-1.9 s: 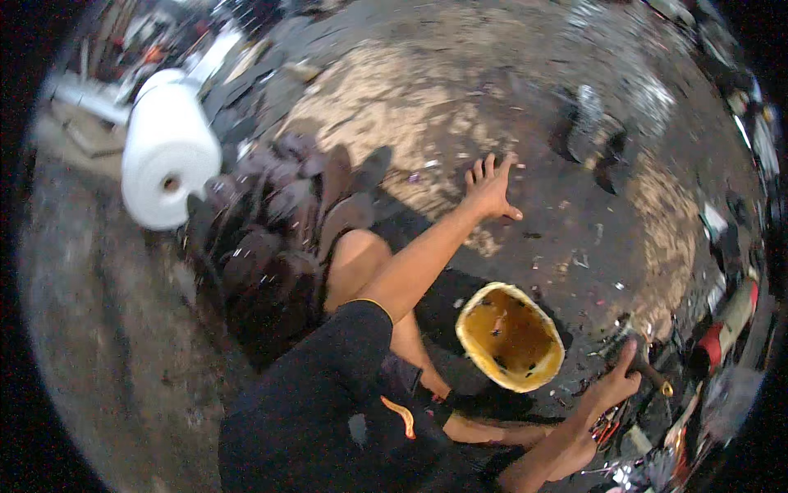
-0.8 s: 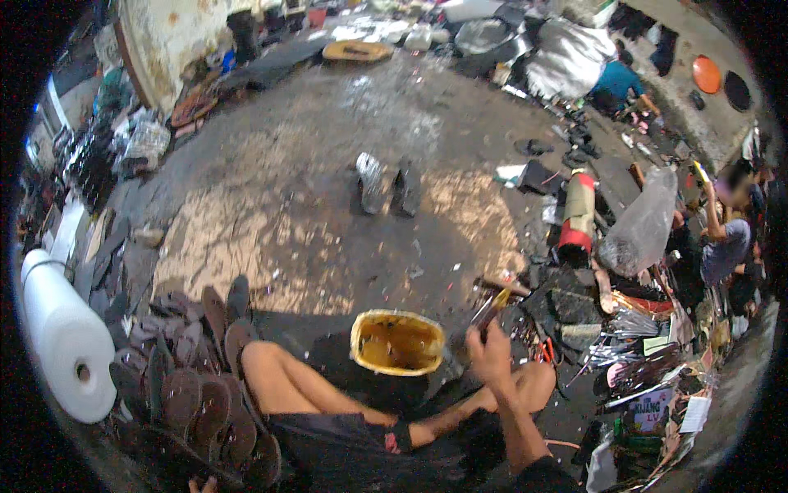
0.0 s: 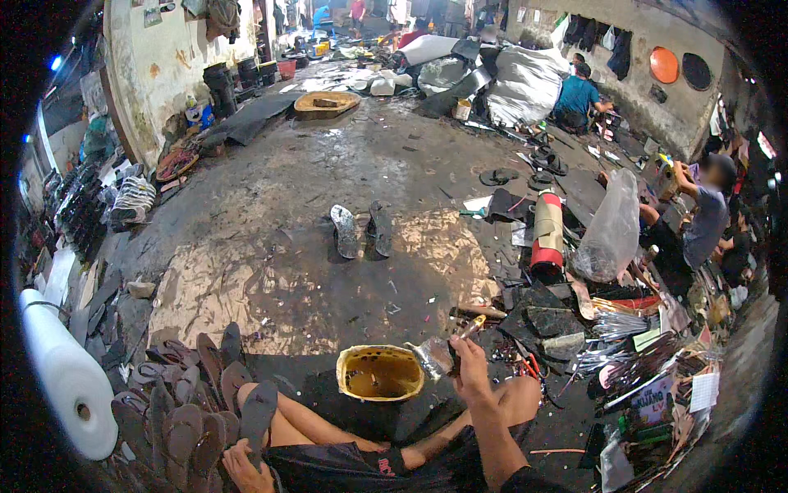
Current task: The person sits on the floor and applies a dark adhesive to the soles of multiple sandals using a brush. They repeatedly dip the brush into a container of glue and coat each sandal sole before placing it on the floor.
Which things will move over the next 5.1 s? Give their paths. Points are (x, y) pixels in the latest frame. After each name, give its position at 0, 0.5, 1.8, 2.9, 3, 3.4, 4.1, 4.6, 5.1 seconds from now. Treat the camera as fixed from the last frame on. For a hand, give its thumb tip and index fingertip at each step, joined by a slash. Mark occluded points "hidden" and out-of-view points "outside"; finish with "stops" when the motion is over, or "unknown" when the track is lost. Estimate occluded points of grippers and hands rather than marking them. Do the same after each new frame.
wooden-handled glue brush: (448, 346) (447, 351) (435, 341) (391, 341) (424, 309) (313, 447) (373, 384) (343, 444) (342, 429)
brown flip-flop with black sole: (257, 419) (269, 424) (313, 370) (318, 411) (327, 411) (300, 371) (301, 370) stops
left hand: (256, 459)/(242, 438) (253, 449)/(247, 439) (291, 386)/(318, 375) (283, 421)/(322, 415) (281, 411)/(318, 405) (298, 390)/(309, 384) (271, 369)/(299, 358) (295, 380)/(307, 366) (268, 363)/(301, 354)
right hand: (454, 336)/(446, 336) (450, 342)/(443, 345) (425, 332)/(427, 335) (367, 342)/(385, 330) (380, 327)/(400, 317) (309, 434)/(300, 426) (326, 408)/(340, 395) (304, 427)/(318, 416) (331, 434)/(340, 418)

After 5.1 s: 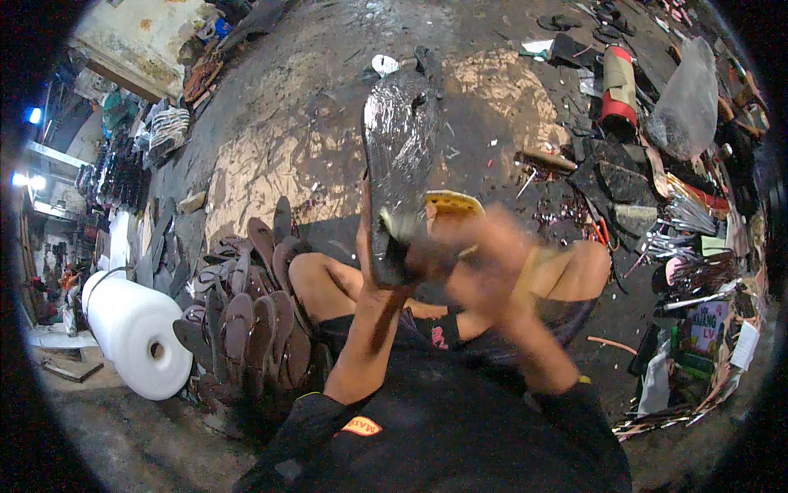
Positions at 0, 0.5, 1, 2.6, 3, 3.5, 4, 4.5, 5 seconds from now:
wooden-handled glue brush: (446, 253) (500, 192) (548, 170) (524, 238) (520, 205) (441, 189) (475, 125) (459, 172) (490, 169)
brown flip-flop with black sole: (399, 173) (418, 202) (308, 72) (359, 90) stops
brown flip-flop with black sole: hidden hidden hidden (268, 297) (347, 269) (385, 270) (403, 263) (401, 203) (387, 192)
left hand: (353, 193)/(390, 176) (386, 247)/(411, 205) (296, 86)/(300, 82) (264, 358)/(255, 336) (350, 319)/(343, 295) (363, 284)/(387, 251) (355, 293)/(385, 257) (359, 214)/(388, 198) (354, 221)/(370, 192)
right hand: (433, 261)/(444, 238) (462, 172)/(476, 172) (530, 169)/(543, 171) (516, 228)/(529, 223) (534, 187)/(519, 185) (411, 193)/(420, 179) (450, 152)/(463, 135) (420, 208)/(433, 196) (421, 213)/(441, 198)

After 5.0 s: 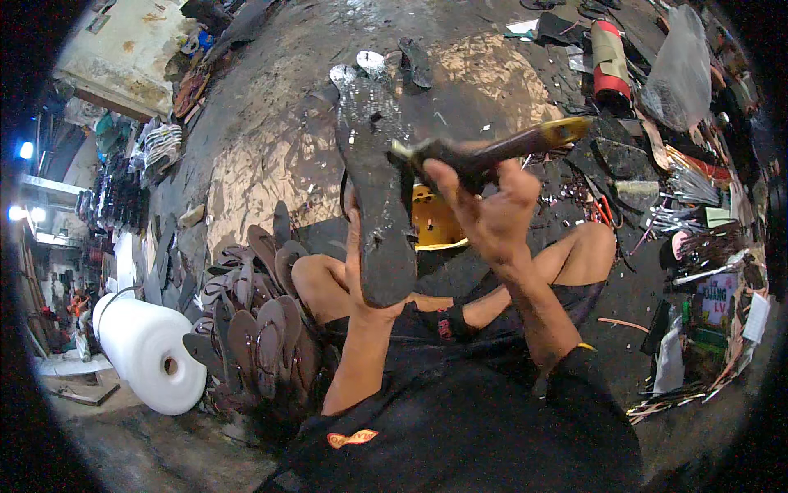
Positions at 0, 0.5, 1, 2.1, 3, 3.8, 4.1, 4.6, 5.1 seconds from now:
wooden-handled glue brush: (480, 154) (446, 219) (479, 97) (569, 184) (530, 184) (539, 166) (511, 149) (502, 178) (501, 185)
brown flip-flop with black sole: (377, 187) (369, 177) (414, 206) (315, 116) stops
brown flip-flop with black sole: hidden hidden hidden hidden (275, 330) (354, 252) (368, 256) (330, 292) (333, 261)
left hand: (348, 220)/(362, 189) (347, 216)/(354, 179) (373, 243)/(395, 197) (313, 119)/(305, 129) (251, 380)/(237, 370) (361, 268)/(335, 229) (388, 226)/(377, 210) (306, 319)/(299, 312) (336, 297)/(326, 281)
right hand: (413, 206)/(433, 189) (404, 226)/(416, 205) (439, 130)/(461, 118) (569, 191)/(578, 196) (522, 176)/(530, 169) (559, 163)/(548, 163) (533, 138)/(519, 136) (518, 165)/(504, 166) (513, 165)/(505, 172)

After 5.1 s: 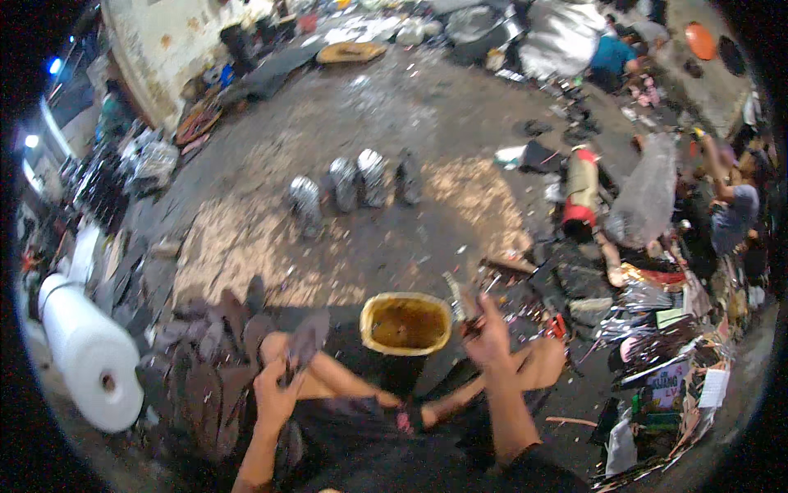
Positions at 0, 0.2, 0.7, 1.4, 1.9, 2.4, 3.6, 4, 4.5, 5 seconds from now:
wooden-handled glue brush: (469, 303) (473, 271) (423, 313) (415, 357) (416, 348) (423, 314) (471, 224) (491, 293) (513, 282) (428, 315)
brown flip-flop with black sole: (304, 345) (349, 326) (359, 348) (360, 305) (355, 288) (373, 287) (405, 311) (257, 198) (283, 210) (278, 209)
left hand: (302, 378)/(294, 361) (321, 350)/(345, 334) (331, 362)/(360, 342) (336, 312)/(367, 298) (331, 313)/(359, 295) (346, 299)/(375, 296) (365, 321)/(395, 316) (249, 202)/(258, 203) (278, 226)/(264, 228) (210, 452)/(183, 428)
right hand: (483, 287)/(474, 292) (452, 278)/(460, 269) (392, 317)/(409, 297) (388, 372)/(391, 353) (390, 342)/(403, 328) (385, 340)/(405, 321) (438, 229)/(448, 235) (466, 289)/(480, 287) (499, 294)/(526, 277) (424, 325)/(430, 315)

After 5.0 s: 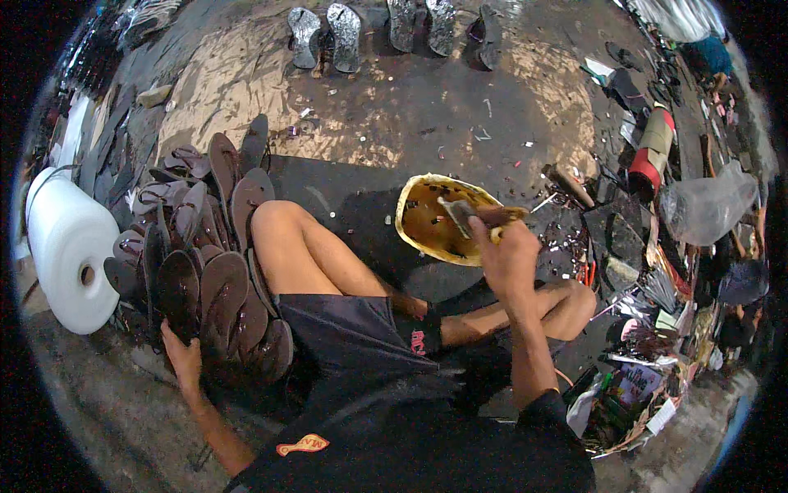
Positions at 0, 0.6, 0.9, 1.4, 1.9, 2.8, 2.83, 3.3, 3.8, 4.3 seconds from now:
wooden-handled glue brush: (483, 216) (518, 265) (571, 230) (554, 204) (567, 218) (482, 221) (500, 209) (600, 205) (419, 362) (490, 311)
brown flip-flop with black sole: (180, 293) (184, 282) (173, 274) (172, 236) (389, 307) (400, 261) (403, 268) (423, 253) (424, 188) (446, 170)
left hand: (191, 341)/(162, 317) (188, 331)/(167, 313) (177, 330)/(158, 317) (165, 294)/(155, 280) (376, 348)/(380, 326) (357, 282)/(393, 244) (362, 286)/(397, 246) (351, 298)/(404, 261) (381, 221)/(414, 178) (395, 226)/(435, 206)
right hand: (475, 227)/(485, 216) (533, 250)/(524, 246) (588, 229)/(579, 221) (578, 217)/(569, 204) (577, 222)/(566, 213) (448, 244)/(475, 222) (457, 230)/(488, 211) (548, 220)/(567, 198) (413, 352)/(425, 349) (448, 295)/(474, 279)

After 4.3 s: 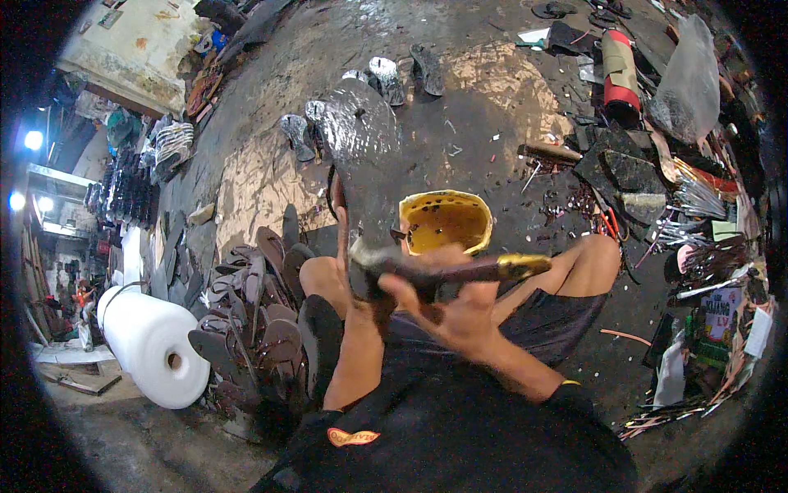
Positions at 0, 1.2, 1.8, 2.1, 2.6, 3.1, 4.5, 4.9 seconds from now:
wooden-handled glue brush: (443, 271) (508, 234) (490, 129) (513, 191) (579, 184) (571, 170) (517, 225) (434, 187)
brown flip-flop with black sole: (367, 185) (376, 180) (429, 209) (425, 151) (448, 70) (458, 66) stops
brown flip-flop with black sole: hidden hidden hidden hidden hidden hidden (346, 297) (378, 229)
left hand: (352, 233)/(384, 214) (341, 204)/(365, 183) (384, 237)/(410, 202) (384, 194)/(403, 152) (455, 56)/(460, 58) (399, 200)/(389, 177) (342, 327)/(336, 310) (353, 269)/(377, 240)
right hand: (398, 267)/(414, 248) (440, 266)/(453, 255) (435, 142)/(465, 143) (483, 196)/(494, 202) (554, 180)/(563, 183) (582, 160)/(582, 162) (522, 210)/(525, 211) (423, 191)/(434, 167)

